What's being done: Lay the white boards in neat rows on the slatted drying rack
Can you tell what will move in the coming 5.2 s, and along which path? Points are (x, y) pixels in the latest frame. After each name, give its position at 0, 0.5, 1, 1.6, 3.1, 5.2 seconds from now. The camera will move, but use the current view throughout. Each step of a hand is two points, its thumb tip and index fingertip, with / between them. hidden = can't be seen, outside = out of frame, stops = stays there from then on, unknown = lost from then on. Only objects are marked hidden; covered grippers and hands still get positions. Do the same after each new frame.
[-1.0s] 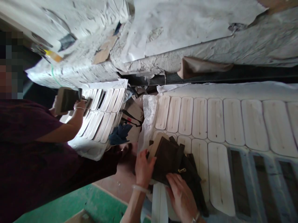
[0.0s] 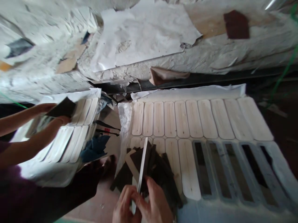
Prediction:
white board with dark fabric pouch: (144, 167) hidden hidden (225, 180) (206, 171) (206, 171)
left hand: (140, 198)/(138, 197) (190, 187)/(193, 173) (193, 183)/(193, 153) (194, 183)/(195, 154) (196, 168)/(198, 154) (200, 173)/(202, 158)

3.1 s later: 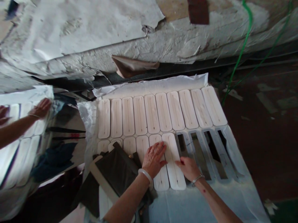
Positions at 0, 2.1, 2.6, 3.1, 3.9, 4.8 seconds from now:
white board with dark fabric pouch: (114, 177) hidden hidden hidden (203, 156) (189, 160)
left hand: (165, 160)/(166, 146) (169, 164)/(171, 149) (175, 172)/(171, 150) (173, 162)/(171, 150) (174, 156)/(176, 147) (182, 156)/(179, 145)

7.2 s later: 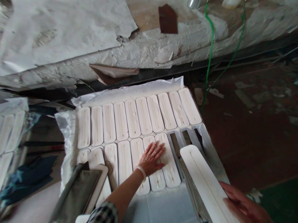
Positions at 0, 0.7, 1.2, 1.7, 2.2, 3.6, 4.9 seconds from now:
white board with dark fabric pouch: (205, 186) (197, 166) (191, 152) (184, 158) (182, 157) (181, 155) (181, 155)
white board with dark fabric pouch: hidden hidden hidden hidden hidden outside (182, 201)
left hand: (164, 165)/(164, 149) (170, 163)/(172, 151) (171, 161)/(172, 151) (171, 160)/(173, 149) (172, 159)/(173, 148) (116, 176)/(115, 161) (162, 181)/(158, 181)
right hand: (224, 196)/(216, 187) (204, 166)/(199, 157) (200, 154)/(196, 147) (190, 159)/(188, 153) (188, 158)/(185, 152) outside unknown

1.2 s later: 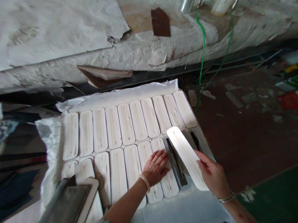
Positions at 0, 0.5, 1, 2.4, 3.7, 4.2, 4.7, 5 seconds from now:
white board with dark fabric pouch: (188, 159) (182, 165) (179, 163) (177, 161) stops
white board with dark fabric pouch: hidden hidden hidden outside (181, 218) (200, 200) (219, 182) (231, 171)
left hand: (167, 169)/(168, 157) (168, 168)/(169, 155) (168, 167)/(170, 154) (106, 192)/(106, 175) (159, 195)/(155, 194) unknown
right hand: (197, 161)/(192, 152) (187, 166)/(185, 159) (185, 164)/(182, 157) outside unknown

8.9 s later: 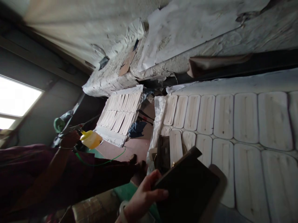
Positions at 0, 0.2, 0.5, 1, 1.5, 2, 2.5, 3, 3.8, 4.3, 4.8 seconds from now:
white board with dark fabric pouch: (191, 189) outside outside hidden hidden hidden hidden hidden outside outside outside
left hand: (167, 191)/(164, 181) outside unknown

